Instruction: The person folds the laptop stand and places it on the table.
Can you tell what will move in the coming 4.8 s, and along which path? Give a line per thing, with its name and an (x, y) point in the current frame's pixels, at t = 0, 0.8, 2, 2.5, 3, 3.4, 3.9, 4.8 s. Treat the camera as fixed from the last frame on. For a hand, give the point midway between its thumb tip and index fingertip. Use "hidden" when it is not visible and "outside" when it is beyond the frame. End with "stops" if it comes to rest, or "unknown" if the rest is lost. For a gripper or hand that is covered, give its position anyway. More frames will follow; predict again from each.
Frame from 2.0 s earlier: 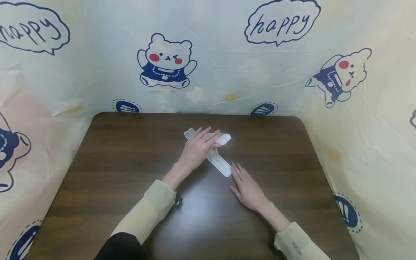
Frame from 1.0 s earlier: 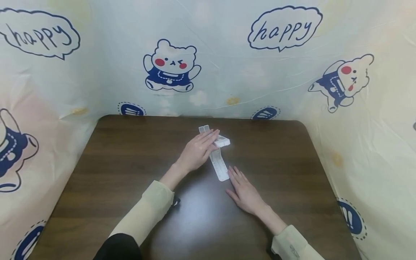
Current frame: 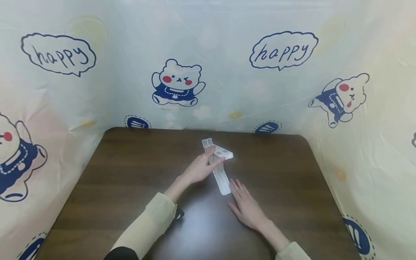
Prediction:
right hand: (223, 194) (222, 196) (218, 199) (224, 187) (227, 174) (230, 174) (226, 164) (221, 156)

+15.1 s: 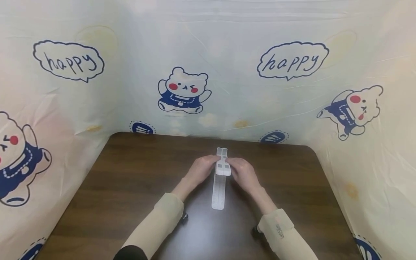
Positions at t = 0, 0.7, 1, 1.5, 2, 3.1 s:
left hand: (213, 161) (213, 170) (212, 172) (212, 173) (213, 179) (211, 190)
right hand: (221, 164) (221, 169) (219, 176) (218, 174) (218, 180) (215, 192)

